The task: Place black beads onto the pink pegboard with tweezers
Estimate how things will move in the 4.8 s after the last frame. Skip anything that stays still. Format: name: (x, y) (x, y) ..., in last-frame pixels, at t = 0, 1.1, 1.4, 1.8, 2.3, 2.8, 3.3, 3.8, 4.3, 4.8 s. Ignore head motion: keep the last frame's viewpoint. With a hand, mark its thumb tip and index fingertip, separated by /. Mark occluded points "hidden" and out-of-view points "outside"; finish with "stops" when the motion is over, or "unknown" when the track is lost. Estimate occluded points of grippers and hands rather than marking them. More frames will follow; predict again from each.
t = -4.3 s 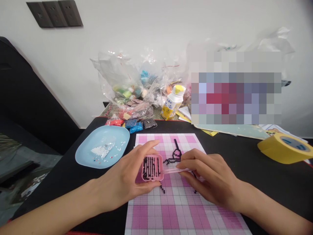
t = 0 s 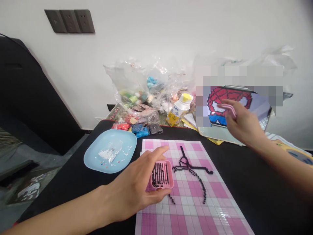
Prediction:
small pink bead tray: (161, 175) (164, 176) (164, 176) (164, 177) (164, 176) (163, 171) (161, 169) (160, 166) (161, 168) (165, 178)
pink tweezers: (228, 108) (185, 175) (185, 173) (183, 175) (184, 177) (190, 171) (192, 174) (191, 188) (188, 191) (186, 176)
left hand: (167, 188)/(170, 148) (169, 193)/(170, 147) (170, 194)/(169, 147) (170, 195)/(170, 148) (170, 194)/(169, 148) (167, 185)/(169, 145) (166, 181)/(168, 145) (166, 176)/(167, 143) (166, 180)/(168, 144) (172, 194)/(176, 153)
right hand: (222, 114)/(218, 107) (192, 177)/(186, 175) (191, 177)/(186, 174) (189, 178)/(186, 176) (190, 179)/(188, 177) (195, 172)/(192, 173) (200, 174)/(194, 174) (199, 189)/(193, 189) (196, 191)/(188, 189) (193, 178)/(186, 174)

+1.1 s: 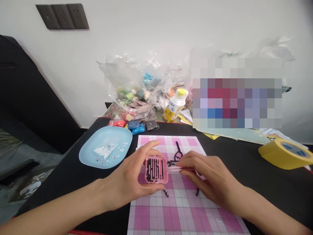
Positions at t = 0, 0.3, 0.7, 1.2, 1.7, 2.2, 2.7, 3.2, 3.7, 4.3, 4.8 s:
small pink bead tray: (156, 170) (156, 170) (156, 171) (156, 170) (155, 165) (153, 164) (153, 161) (153, 162) (157, 172) (155, 166) (154, 164)
pink tweezers: (177, 168) (177, 167) (176, 169) (176, 171) (183, 165) (184, 167) (182, 181) (179, 184) (178, 170) (184, 174) (181, 187)
left hand: (162, 187)/(161, 141) (162, 187)/(161, 142) (162, 188)/(162, 143) (162, 187)/(161, 143) (159, 179)/(161, 140) (158, 175)/(160, 140) (159, 171)/(159, 138) (159, 174)/(160, 139) (164, 187)/(167, 147) (161, 179)/(163, 143) (160, 174)/(162, 141)
right hand: (183, 171)/(178, 169) (182, 170)/(178, 168) (181, 172)/(178, 170) (182, 173)/(179, 171) (187, 166)/(184, 167) (192, 168)/(186, 167) (190, 182)/(185, 182) (187, 184)/(180, 182) (184, 172)/(178, 168) (189, 176)/(184, 175) (190, 187)/(184, 188)

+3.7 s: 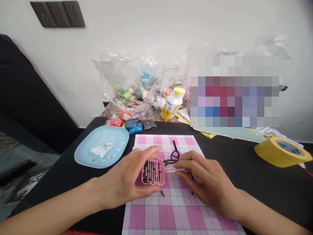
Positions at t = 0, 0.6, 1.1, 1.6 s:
small pink bead tray: (153, 172) (151, 167) (150, 164) (144, 159)
pink tweezers: (174, 170) (179, 175) (177, 187) (178, 183)
left hand: (160, 188)/(163, 148) (157, 179)/(158, 143) (156, 175)/(158, 141) (150, 169)/(153, 140)
right hand: (180, 172)/(174, 168) (185, 176)/(180, 175) (185, 187)/(180, 189) (187, 184)/(180, 184)

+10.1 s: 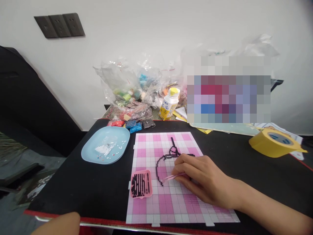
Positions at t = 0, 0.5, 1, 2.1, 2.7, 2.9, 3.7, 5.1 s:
small pink bead tray: (141, 184) (141, 184) (141, 184) (145, 156) (149, 155) (146, 153) (146, 158) (146, 159)

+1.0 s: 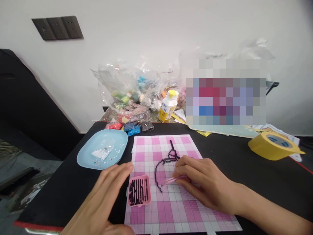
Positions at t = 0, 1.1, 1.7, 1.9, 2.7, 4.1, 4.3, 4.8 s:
small pink bead tray: (139, 191) (144, 161) (148, 160) (144, 158) (145, 163) (145, 164) stops
pink tweezers: (174, 180) (175, 183) (173, 183) (173, 181) (172, 181) (173, 185) stops
left hand: (129, 232)/(132, 169) (151, 167)/(154, 151) (153, 164)/(157, 149) (150, 163)/(155, 147) (152, 167)/(153, 149) (153, 171)/(154, 153) (152, 171)/(155, 153) (152, 172)/(155, 151)

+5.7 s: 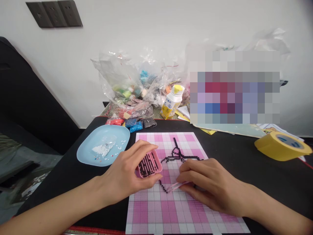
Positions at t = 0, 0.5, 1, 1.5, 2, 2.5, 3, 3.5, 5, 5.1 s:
small pink bead tray: (150, 164) (150, 165) (151, 168) (153, 171) (156, 176) (157, 178) (157, 179) (151, 165) stops
pink tweezers: (179, 185) (179, 186) (180, 185) (185, 175) (184, 174) (180, 173) (178, 174) (184, 180) (180, 186) (181, 186)
left hand: (157, 171)/(161, 149) (158, 174)/(162, 149) (159, 178)/(164, 150) (161, 188)/(165, 152) (164, 200)/(165, 150) (165, 202)/(167, 150) (165, 203)/(170, 153) (158, 174)/(161, 144) (159, 178)/(162, 144) (159, 178)/(162, 144)
right hand: (184, 186)/(178, 185) (185, 185)/(180, 185) (187, 185)/(180, 183) (191, 175)/(187, 174) (191, 173)/(187, 173) (185, 175)/(180, 172) (183, 176)/(178, 172) (190, 178)/(185, 177) (183, 187)/(181, 185) (184, 187)/(181, 185)

